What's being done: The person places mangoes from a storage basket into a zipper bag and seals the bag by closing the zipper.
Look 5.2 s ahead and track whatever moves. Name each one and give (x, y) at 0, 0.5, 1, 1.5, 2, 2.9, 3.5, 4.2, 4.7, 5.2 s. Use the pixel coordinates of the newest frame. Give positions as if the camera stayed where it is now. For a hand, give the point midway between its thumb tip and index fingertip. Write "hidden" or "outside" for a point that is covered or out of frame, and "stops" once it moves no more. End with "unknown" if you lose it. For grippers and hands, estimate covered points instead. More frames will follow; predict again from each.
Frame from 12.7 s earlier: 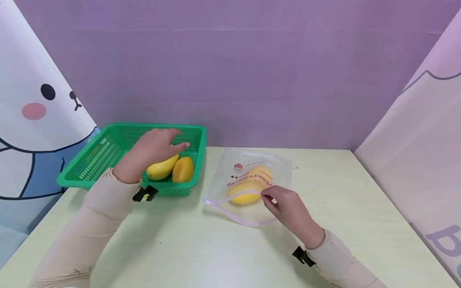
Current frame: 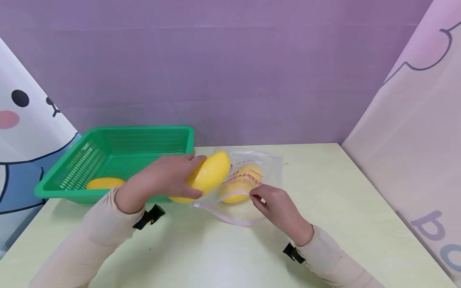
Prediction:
large yellow mango: (204, 178) (213, 194) (219, 210) (225, 228) (232, 235) (240, 225) (243, 222) (245, 220) (244, 216) (244, 212)
left hand: (202, 178) (207, 195) (210, 211) (218, 228) (225, 236) (232, 231) (238, 227) (241, 221) (243, 217) (243, 212)

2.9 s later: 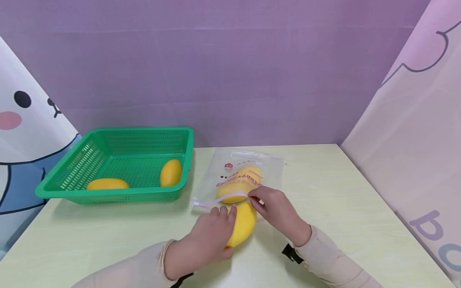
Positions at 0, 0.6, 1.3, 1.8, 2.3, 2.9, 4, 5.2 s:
large yellow mango: (240, 225) (243, 222) (245, 220) (244, 216) (244, 212) (243, 208) (244, 200) (244, 194)
left hand: (232, 230) (238, 227) (241, 221) (242, 216) (243, 212) (244, 205) (246, 199) (250, 196)

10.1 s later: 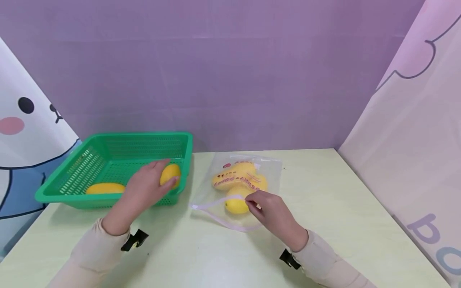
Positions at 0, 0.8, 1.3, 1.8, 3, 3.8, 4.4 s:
small orange-yellow mango: (171, 178) (171, 178) (171, 178) (171, 177) (171, 178) (167, 175) (163, 167)
left hand: (171, 170) (161, 168) (165, 169) (167, 181) (167, 182) (162, 180) (158, 172)

